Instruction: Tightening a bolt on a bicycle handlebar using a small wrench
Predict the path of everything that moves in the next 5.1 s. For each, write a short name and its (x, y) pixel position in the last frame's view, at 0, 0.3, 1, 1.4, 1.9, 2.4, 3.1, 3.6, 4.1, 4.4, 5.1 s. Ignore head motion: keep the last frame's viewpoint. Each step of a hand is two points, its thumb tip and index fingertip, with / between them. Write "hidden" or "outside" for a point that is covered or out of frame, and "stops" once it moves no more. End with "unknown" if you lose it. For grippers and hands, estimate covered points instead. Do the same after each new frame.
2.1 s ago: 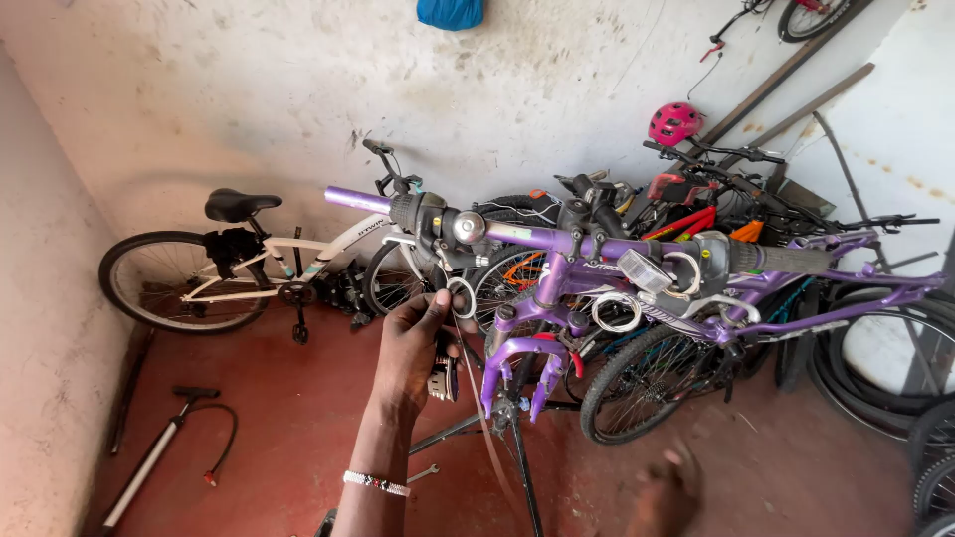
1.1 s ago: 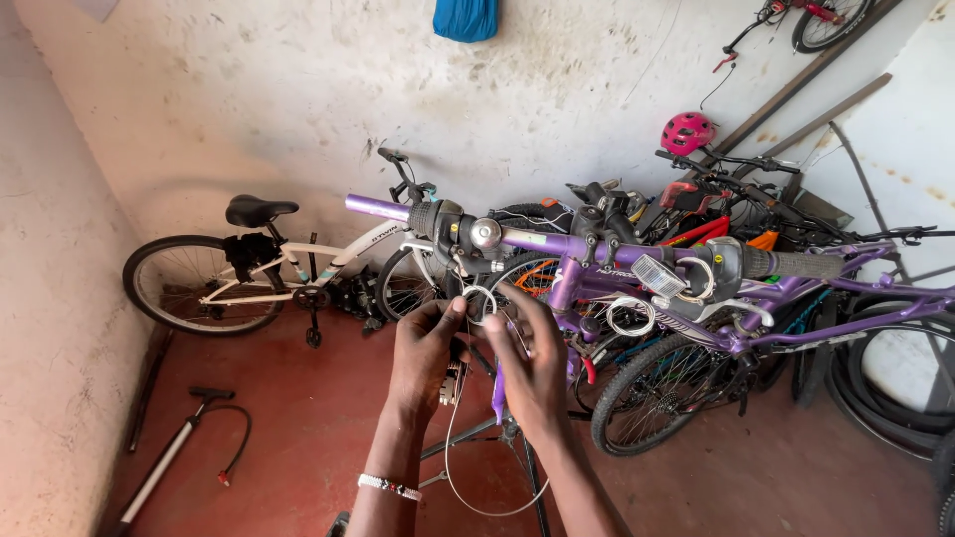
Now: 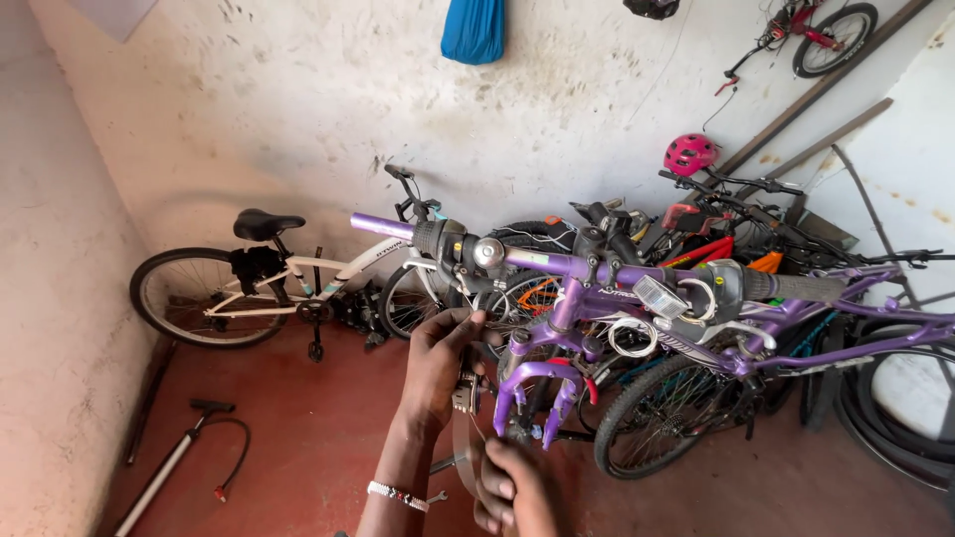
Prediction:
coiled silver bicycle cable: (480, 309) (488, 315) (483, 315) (491, 310) (497, 308) (493, 318) (506, 333) (503, 329) (496, 335) (490, 319) (499, 319)
folding multi-tool: (467, 392) (468, 401) (446, 393) (453, 389) (445, 392) (445, 396) (469, 391) (476, 381) (462, 389) (413, 377) (442, 388)
left hand: (483, 312)/(486, 326) (490, 318)/(495, 331) (478, 329)/(487, 330) (467, 323)/(479, 320) (464, 324)/(473, 322) (462, 333)/(476, 326) (490, 323)/(488, 343) (468, 323)/(477, 326) (446, 322)/(456, 309) (357, 342)/(368, 334) (484, 323)/(467, 301)

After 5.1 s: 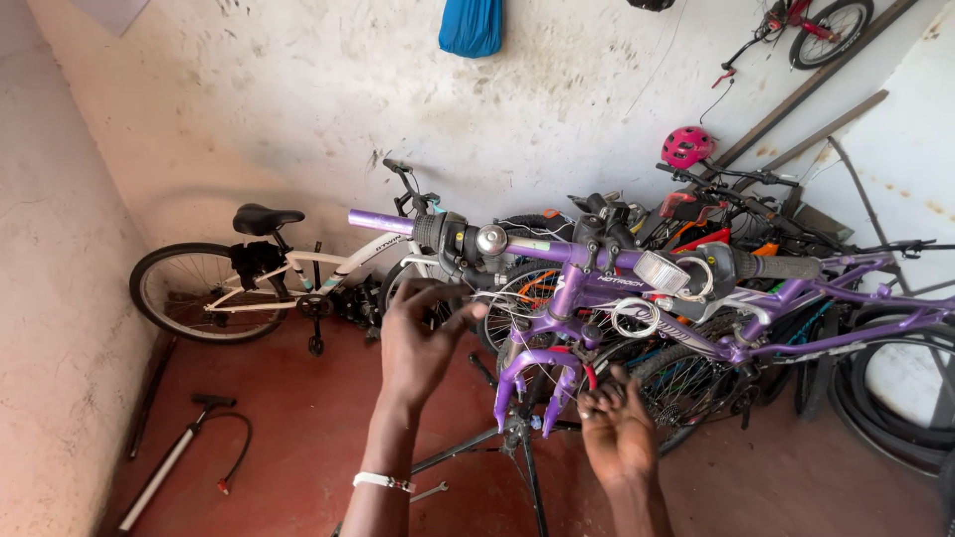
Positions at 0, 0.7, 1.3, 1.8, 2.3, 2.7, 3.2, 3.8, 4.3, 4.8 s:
coiled silver bicycle cable: (500, 307) (504, 315) (494, 313) (488, 312) (495, 306) (492, 313) (482, 311) (482, 322) (479, 320) (480, 313)
folding multi-tool: (445, 374) (482, 386) (466, 374) (441, 384) (463, 379) (475, 383) (464, 379) (452, 391) (447, 394) (457, 391)
left hand: (485, 308)/(469, 288) (474, 296)/(498, 307) (462, 296)/(464, 314) (413, 295)/(427, 310) (476, 299)/(483, 319) (476, 303)/(487, 324) (466, 293)/(477, 326) (465, 310)/(467, 328) (468, 317)/(472, 327) (486, 331)/(483, 325)
right hand: (636, 379)/(616, 371) (722, 433)/(704, 418) (544, 354)/(528, 330) (510, 311)/(503, 306) (628, 341)/(610, 335) (701, 444)/(689, 428) (557, 409)/(548, 386) (515, 368)/(499, 349) (484, 313)/(477, 292) (494, 306)/(469, 292)

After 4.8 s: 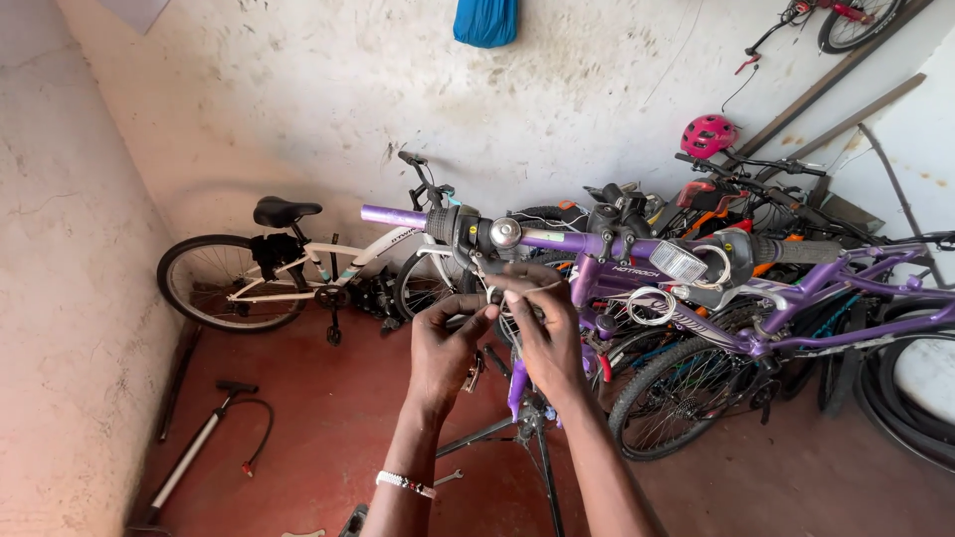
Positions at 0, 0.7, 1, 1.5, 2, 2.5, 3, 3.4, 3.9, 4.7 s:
coiled silver bicycle cable: (495, 297) (530, 287) (511, 283) (507, 274) (499, 275) (508, 262) stops
folding multi-tool: (473, 373) (493, 360) (497, 363) (441, 352) (428, 350) (440, 349) (492, 353) (493, 356) (476, 358) (470, 350)
left hand: (501, 314)/(498, 310) (508, 296)/(494, 311) (511, 298)/(505, 296) (385, 279)/(434, 278) (462, 291)/(461, 279) (460, 273)/(469, 271) (484, 284)/(500, 272) (484, 285)/(497, 275) (498, 291)/(499, 275) (504, 276)/(493, 290)
right hand: (509, 290)/(485, 276) outside (708, 375)/(681, 326) (518, 331)/(513, 324) (506, 304)/(503, 296) (506, 294)/(504, 282) (533, 270)/(535, 252) (524, 283)/(518, 265) (487, 335)/(483, 332) (487, 343)/(482, 338)

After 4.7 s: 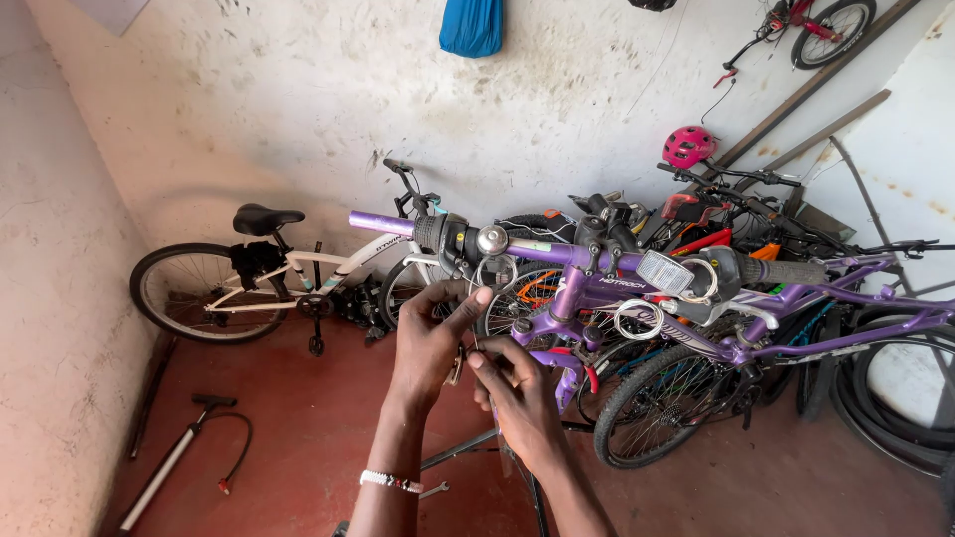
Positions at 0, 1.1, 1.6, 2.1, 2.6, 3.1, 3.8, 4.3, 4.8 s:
coiled silver bicycle cable: (497, 274) (487, 296) (489, 306) (490, 319) (488, 316) (479, 302) (477, 313) (473, 298) (477, 293)
left hand: (489, 291)/(478, 305) (473, 301)/(472, 305) (474, 307)/(473, 307) (481, 324)/(479, 315) (478, 321)/(476, 313) (468, 305)/(471, 299) (463, 305)/(465, 302) (463, 308)/(466, 305) (468, 297)/(469, 296)
right hand: (472, 358)/(467, 353) (699, 418)/(694, 408) (527, 346)/(516, 340) (493, 329)/(507, 288) (805, 291)/(805, 282) (620, 267)/(628, 261) (509, 300)/(498, 294) (466, 302)/(457, 297) (909, 450)/(936, 421)

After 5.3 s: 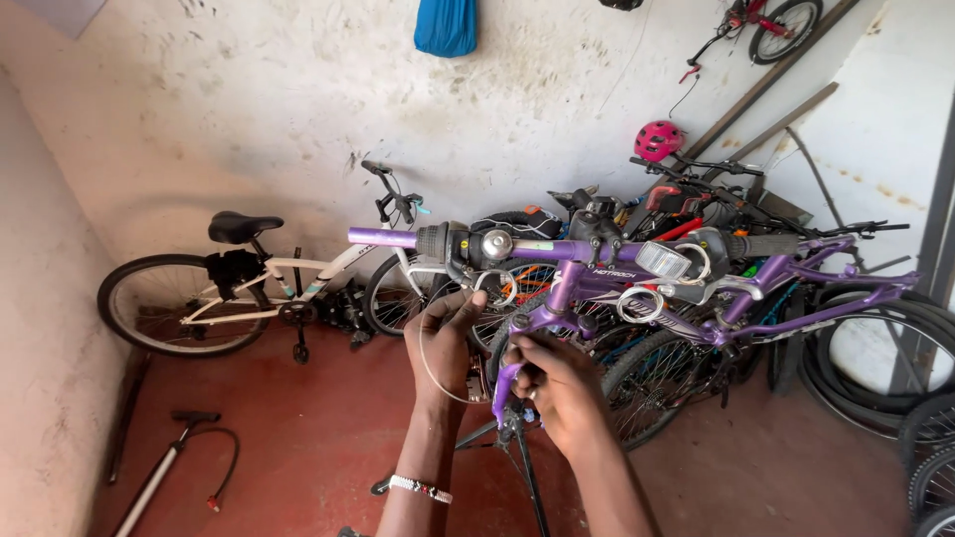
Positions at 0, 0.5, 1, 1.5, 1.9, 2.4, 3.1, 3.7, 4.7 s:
coiled silver bicycle cable: (495, 289) (491, 291) (495, 292) (493, 289) (495, 288) (488, 300) (482, 290) (487, 288) (477, 281)
left hand: (483, 293)/(484, 298) (488, 292)/(481, 296) (488, 297)/(481, 300) (459, 305)/(486, 291) (478, 283)/(483, 293) (477, 288)/(477, 300) (474, 286)/(470, 292) (480, 291)/(473, 295) (470, 287)/(466, 287)
right hand: (518, 345)/(511, 340) (490, 309)/(490, 278) (598, 312)/(603, 306) (683, 361)/(682, 363) (711, 363)/(702, 360) (494, 327)/(493, 317) (595, 268)/(586, 249) (515, 268)/(509, 253) (481, 267)/(480, 263)

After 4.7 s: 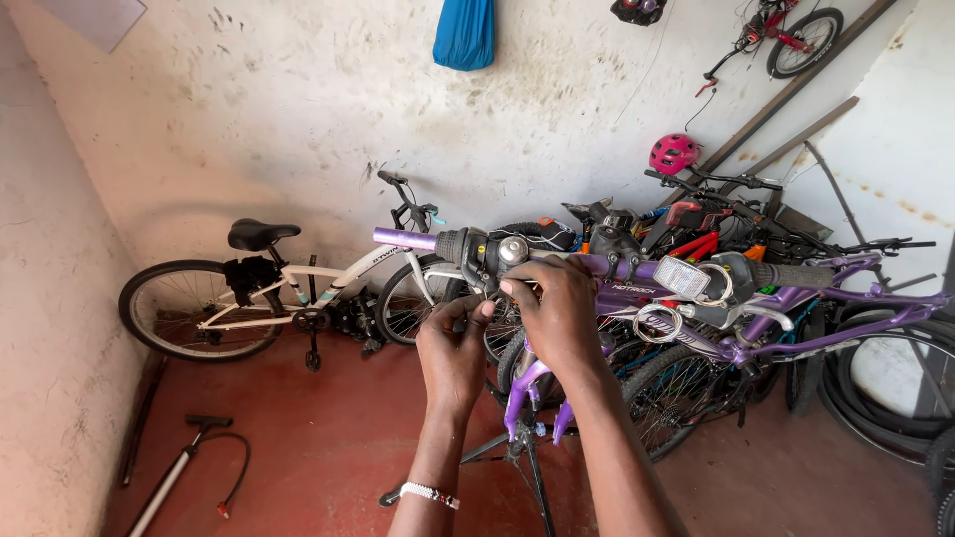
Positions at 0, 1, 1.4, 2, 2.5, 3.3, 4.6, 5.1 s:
right hand: (504, 281)/(504, 277) (504, 323)/(504, 339) (484, 450)/(489, 463) (569, 327)/(571, 331) (522, 315)/(532, 303) (520, 297)/(513, 276) (522, 293)/(524, 277) (515, 292)/(513, 279)

